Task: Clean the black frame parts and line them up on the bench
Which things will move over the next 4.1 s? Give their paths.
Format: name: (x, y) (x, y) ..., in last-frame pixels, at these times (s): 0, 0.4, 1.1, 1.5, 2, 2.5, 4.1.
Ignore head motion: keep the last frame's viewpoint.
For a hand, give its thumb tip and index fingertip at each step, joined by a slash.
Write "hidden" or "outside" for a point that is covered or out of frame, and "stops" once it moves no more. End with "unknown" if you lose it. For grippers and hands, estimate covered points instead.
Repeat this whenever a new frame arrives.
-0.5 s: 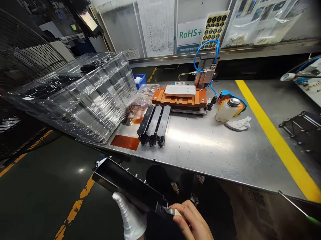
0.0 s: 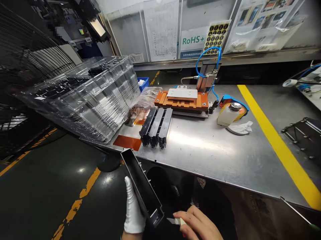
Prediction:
black plastic frame part: (142, 188) (149, 193) (139, 200) (149, 201) hidden hidden (157, 212)
small trimming knife: hidden hidden (192, 198) (185, 203) (175, 211) (177, 210) (192, 195)
left hand: (130, 176)/(141, 169) (137, 178)/(148, 173) (129, 182)/(141, 174) (141, 183)/(148, 177) unknown

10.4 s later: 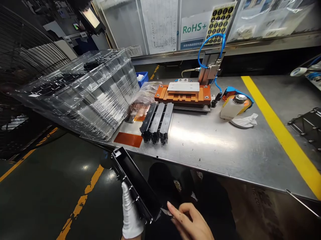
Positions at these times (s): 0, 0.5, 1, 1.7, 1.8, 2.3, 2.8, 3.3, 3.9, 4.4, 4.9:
black plastic frame part: hidden hidden (154, 198) (171, 211) (172, 211) (172, 209) (171, 210) (166, 202) (166, 203) (153, 197) (148, 199)
small trimming knife: (172, 216) (182, 206) (190, 198) (197, 196) (197, 200) (194, 193) (198, 192) (189, 206) (193, 200) (187, 198) (181, 210)

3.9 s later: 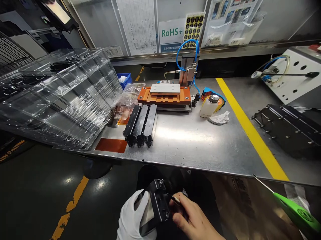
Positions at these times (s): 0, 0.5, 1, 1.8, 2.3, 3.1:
black plastic frame part: (152, 208) (139, 205) (134, 208) (134, 209) (135, 212) (136, 210)
small trimming knife: (177, 201) (172, 199) (168, 212) (178, 200) (177, 199) (173, 216)
left hand: (148, 215)/(146, 193) (132, 212)/(137, 186) (127, 209)/(143, 185) (126, 216)/(145, 187) (125, 220)/(150, 192) (129, 217)/(148, 187)
right hand: (172, 212)/(171, 214) (174, 200)/(168, 209) (164, 211)/(163, 225) (176, 204)/(169, 192) (176, 200)/(168, 194) (170, 215)/(171, 234)

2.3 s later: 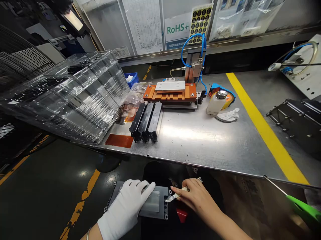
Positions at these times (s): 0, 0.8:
small trimming knife: (180, 193) (174, 208)
right hand: (179, 195)/(170, 187) (171, 206)/(173, 225)

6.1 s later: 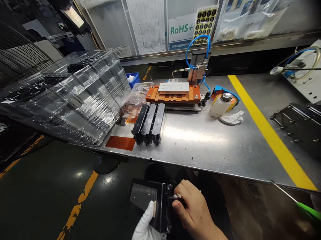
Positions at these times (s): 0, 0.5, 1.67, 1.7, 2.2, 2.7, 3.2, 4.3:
black plastic frame part: hidden (147, 199) (143, 195) (143, 194) (133, 201) (123, 207) (127, 199) (130, 194)
small trimming knife: (178, 196) (190, 194) (170, 206) (170, 205) (169, 204) (171, 201) (174, 197) (202, 187)
right hand: (175, 203)/(178, 203) (182, 197)/(179, 190) (162, 205)/(171, 208) (162, 205)/(171, 208) (165, 206)/(160, 219) unknown

